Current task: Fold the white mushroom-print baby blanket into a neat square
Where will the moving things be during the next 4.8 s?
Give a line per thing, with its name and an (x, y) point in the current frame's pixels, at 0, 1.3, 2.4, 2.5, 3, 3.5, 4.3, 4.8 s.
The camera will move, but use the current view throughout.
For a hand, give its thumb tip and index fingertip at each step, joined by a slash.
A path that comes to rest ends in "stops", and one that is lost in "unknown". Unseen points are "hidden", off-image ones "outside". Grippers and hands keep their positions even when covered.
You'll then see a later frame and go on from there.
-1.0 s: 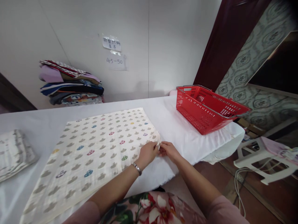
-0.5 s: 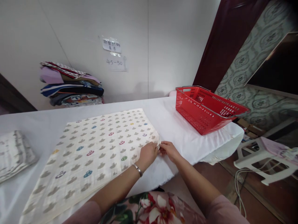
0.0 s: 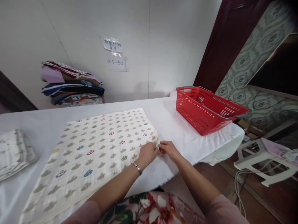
white mushroom-print baby blanket: (102, 147) (103, 149) (103, 144) (103, 144) (105, 141) (104, 139) stops
left hand: (155, 148)/(156, 150) (155, 154)/(158, 148) (152, 139)/(152, 133) (154, 139)/(154, 134) (153, 130)/(155, 133) (154, 129)/(155, 131) (151, 127)/(151, 130) (149, 128)/(151, 130)

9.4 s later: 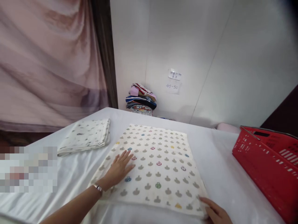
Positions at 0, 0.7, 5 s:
white mushroom-print baby blanket: (154, 159) (150, 164) (152, 148)
left hand: (131, 167)/(132, 156) (87, 190)/(91, 186) (129, 127)/(128, 130)
right hand: (204, 205)/(199, 199) (205, 206)/(206, 204) (185, 141)/(183, 140)

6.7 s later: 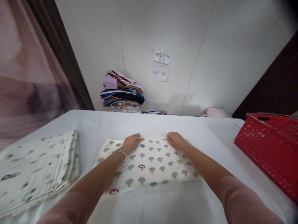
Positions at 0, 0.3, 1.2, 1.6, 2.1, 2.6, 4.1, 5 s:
left hand: (142, 139)/(141, 139) (142, 139)/(140, 141) (117, 142)/(115, 141) (103, 159)/(98, 161) (93, 178)/(90, 176) (104, 174)/(100, 165) (165, 152)/(163, 143) (159, 135)/(157, 137)
right hand: (168, 139)/(168, 139) (168, 138)/(167, 139) (162, 151)/(159, 143) (149, 164)/(147, 151) unknown

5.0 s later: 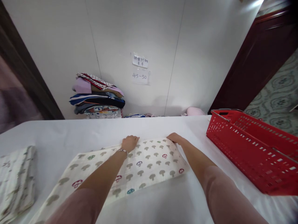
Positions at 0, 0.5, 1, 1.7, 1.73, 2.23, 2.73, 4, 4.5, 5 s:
white mushroom-print baby blanket: (126, 167) (125, 168) (124, 167) (126, 165) (126, 164) (123, 169) (128, 170) (128, 169) (127, 173) (128, 173)
left hand: (138, 138)/(138, 141) (141, 143)/(141, 141) (144, 138)/(144, 136) (148, 157)/(147, 149) (143, 162)/(143, 153) (44, 218)/(41, 223) (50, 213)/(48, 214) unknown
right hand: (167, 138)/(168, 141) (165, 136)/(165, 137) (164, 135)/(164, 136) (173, 137)/(171, 137) (175, 140)/(173, 140) (182, 157)/(181, 151) (181, 161)/(181, 151) (171, 145)/(171, 139) (165, 141)/(164, 139) (153, 143)/(152, 144)

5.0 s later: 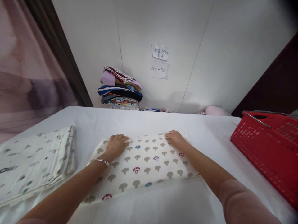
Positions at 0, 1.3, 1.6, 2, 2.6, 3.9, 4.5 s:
left hand: (128, 142)/(129, 140) (132, 142)/(132, 142) (131, 139)/(131, 139) (131, 139)/(131, 139) (137, 138)/(135, 138) (119, 139)/(113, 144) (115, 139)/(110, 143)
right hand: (168, 138)/(167, 139) (169, 140)/(166, 140) (167, 136)/(165, 137) (166, 135)/(165, 137) (163, 135)/(162, 137) (173, 133)/(177, 136) (175, 133)/(179, 134)

